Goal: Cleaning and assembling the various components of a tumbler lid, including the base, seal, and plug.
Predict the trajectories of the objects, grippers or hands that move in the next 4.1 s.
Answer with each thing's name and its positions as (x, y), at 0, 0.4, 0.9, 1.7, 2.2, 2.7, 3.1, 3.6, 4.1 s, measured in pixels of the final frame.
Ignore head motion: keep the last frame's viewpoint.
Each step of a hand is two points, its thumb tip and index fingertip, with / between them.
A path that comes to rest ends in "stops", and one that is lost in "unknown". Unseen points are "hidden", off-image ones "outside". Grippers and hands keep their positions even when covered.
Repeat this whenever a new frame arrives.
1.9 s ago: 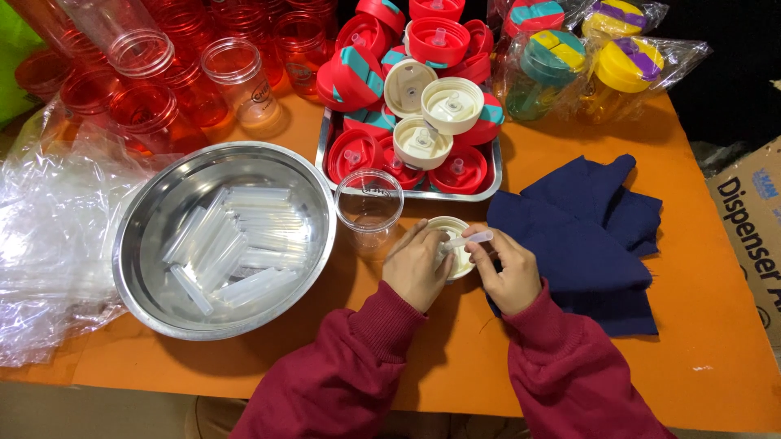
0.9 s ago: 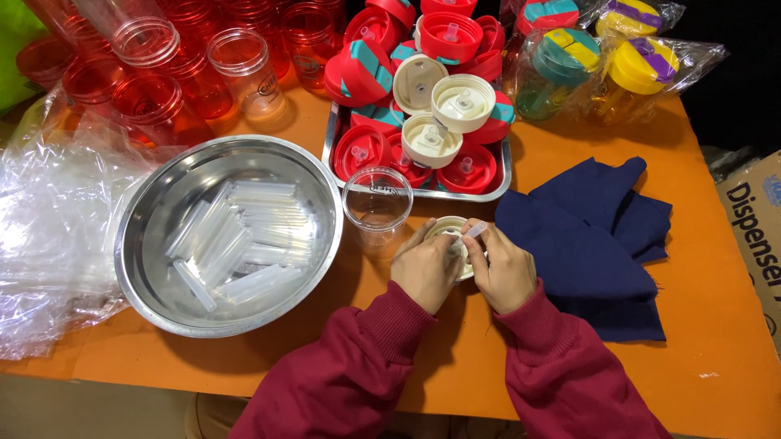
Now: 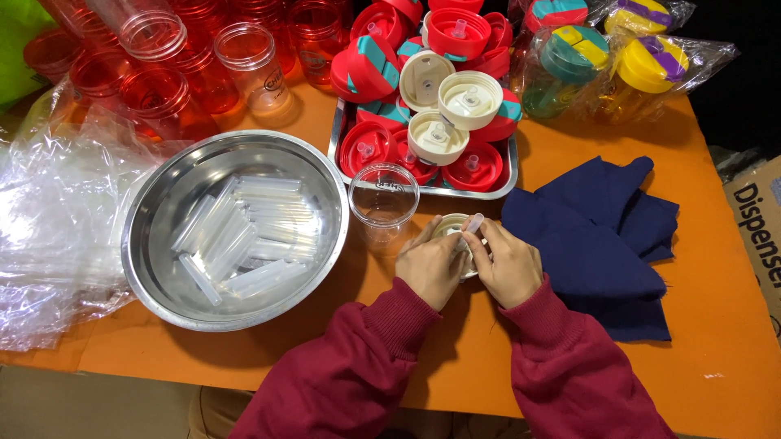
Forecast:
white lid with grey flip top: (455, 244) (455, 244) (457, 244) (507, 244) (528, 225) (520, 227) (535, 220) (622, 212) (577, 207)
translucent plastic straw: (470, 230) (466, 235) (464, 236) (470, 255) (490, 239) (488, 239) (483, 228) (616, 187) (527, 206)
clear plastic tumbler cup: (384, 206) (384, 206) (384, 206) (384, 206) (384, 206) (384, 206) (384, 206) (381, 201) (466, 232)
left hand: (466, 256)/(461, 243) (464, 255)/(463, 240) (466, 257)/(462, 235) (507, 262)/(495, 239) (481, 246)/(484, 232) (472, 248)/(482, 235) (470, 238)/(459, 209) (420, 203)/(369, 162) (492, 257)/(448, 194)
right hand: (467, 236)/(469, 227) (465, 241)/(473, 235) (461, 251)/(465, 239) (534, 224)/(492, 212) (540, 227)/(531, 179) (518, 234)/(512, 191) (532, 218)/(533, 185) (683, 213)/(630, 186) (610, 209)/(588, 185)

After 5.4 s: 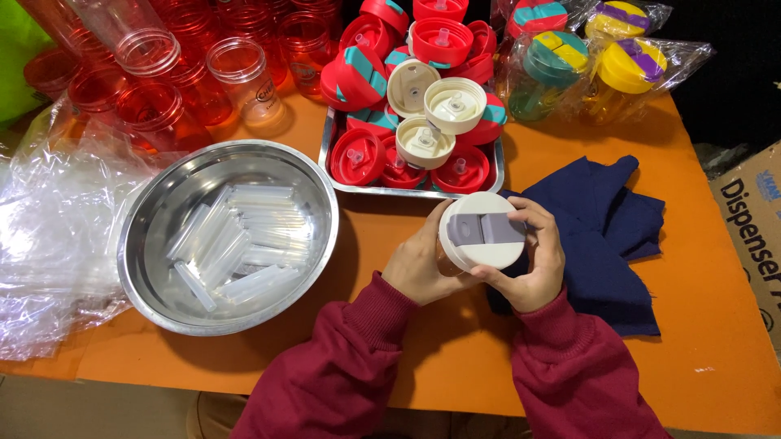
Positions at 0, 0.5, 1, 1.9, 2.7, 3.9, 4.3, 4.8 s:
white lid with grey flip top: (482, 232) (480, 232) (480, 226) (477, 231) (456, 207) (469, 218) (459, 212) (481, 235)
left hand: (490, 275)/(457, 196) (487, 275)/(457, 201) (489, 277)/(456, 202) (487, 275)/(449, 201) (469, 253)/(420, 182) (480, 270)/(430, 173) (474, 259)/(421, 172) (492, 287)/(454, 181)
right hand: (467, 270)/(510, 214) (471, 272)/(520, 204) (472, 263)/(524, 207) (475, 269)/(498, 218) (465, 276)/(509, 218) (545, 244)/(545, 196) (533, 256)/(520, 199) (499, 269)/(523, 191)

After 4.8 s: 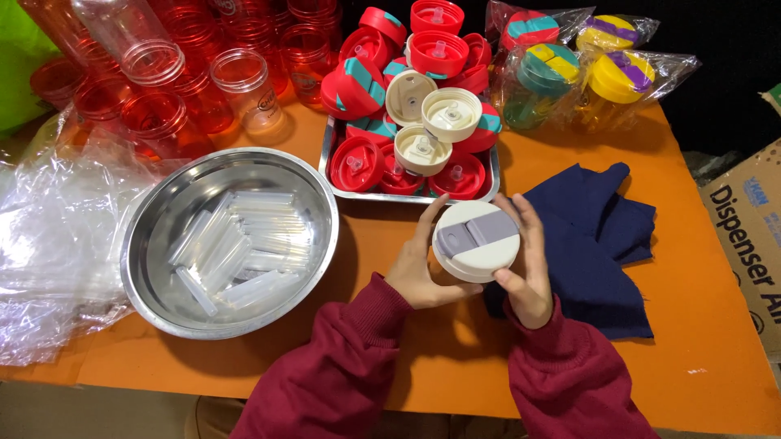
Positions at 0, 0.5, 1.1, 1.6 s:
left hand: (487, 290)/(450, 187) (470, 274)/(433, 188) (481, 291)/(446, 193) (469, 275)/(430, 189)
right hand: (494, 271)/(516, 196) (448, 271)/(518, 215) (467, 278)/(512, 209) (445, 274)/(499, 217)

